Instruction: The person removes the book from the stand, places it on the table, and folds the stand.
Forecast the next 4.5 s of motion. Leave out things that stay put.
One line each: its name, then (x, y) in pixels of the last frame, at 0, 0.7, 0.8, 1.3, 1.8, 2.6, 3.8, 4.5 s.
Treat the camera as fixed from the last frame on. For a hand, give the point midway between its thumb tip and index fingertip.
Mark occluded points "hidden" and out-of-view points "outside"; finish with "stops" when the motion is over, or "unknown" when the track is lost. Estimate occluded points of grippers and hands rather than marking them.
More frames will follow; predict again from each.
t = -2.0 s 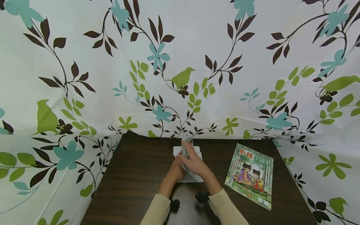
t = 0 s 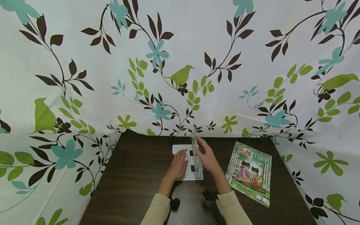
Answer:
left hand: (185, 157) (186, 156) (186, 156) (188, 157) (188, 159) (187, 160) (196, 154) (200, 161)

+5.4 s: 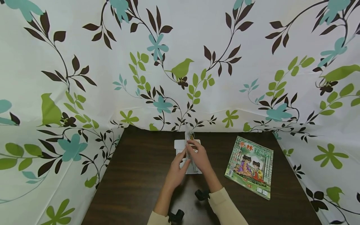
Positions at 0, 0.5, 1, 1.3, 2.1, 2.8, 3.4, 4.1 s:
white folding book stand: (189, 151) (187, 149) (184, 150) (183, 152) (183, 154) stops
left hand: (187, 155) (175, 157) (168, 161) (165, 163) (164, 169) (163, 169) (163, 170) (162, 173)
right hand: (185, 144) (176, 152) (171, 157) (169, 161) (168, 166) (167, 168) (170, 164) (193, 149)

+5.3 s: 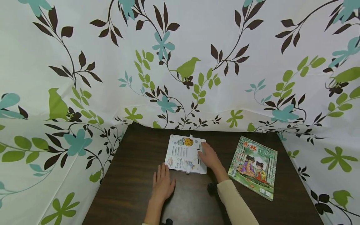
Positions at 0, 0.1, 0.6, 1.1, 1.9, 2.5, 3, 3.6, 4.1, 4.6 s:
left hand: (169, 175) (168, 174) (167, 170) (168, 165) (168, 158) (170, 153) (171, 148) unknown
right hand: (199, 149) (199, 149) (201, 151) (204, 153) (206, 159) (207, 161) (206, 164) (204, 167) (202, 168) (199, 170)

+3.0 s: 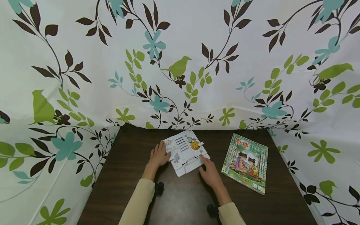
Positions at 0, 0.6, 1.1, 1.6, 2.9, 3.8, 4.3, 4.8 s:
right hand: (200, 163) (198, 165) (196, 167) (193, 169) (202, 155) (199, 158) stops

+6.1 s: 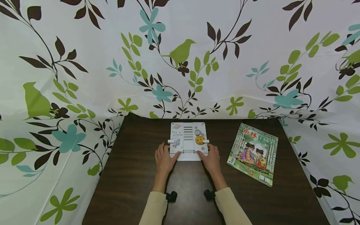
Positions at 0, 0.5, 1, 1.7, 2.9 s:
left hand: (173, 152) (173, 151) (170, 150) (169, 144) (171, 145)

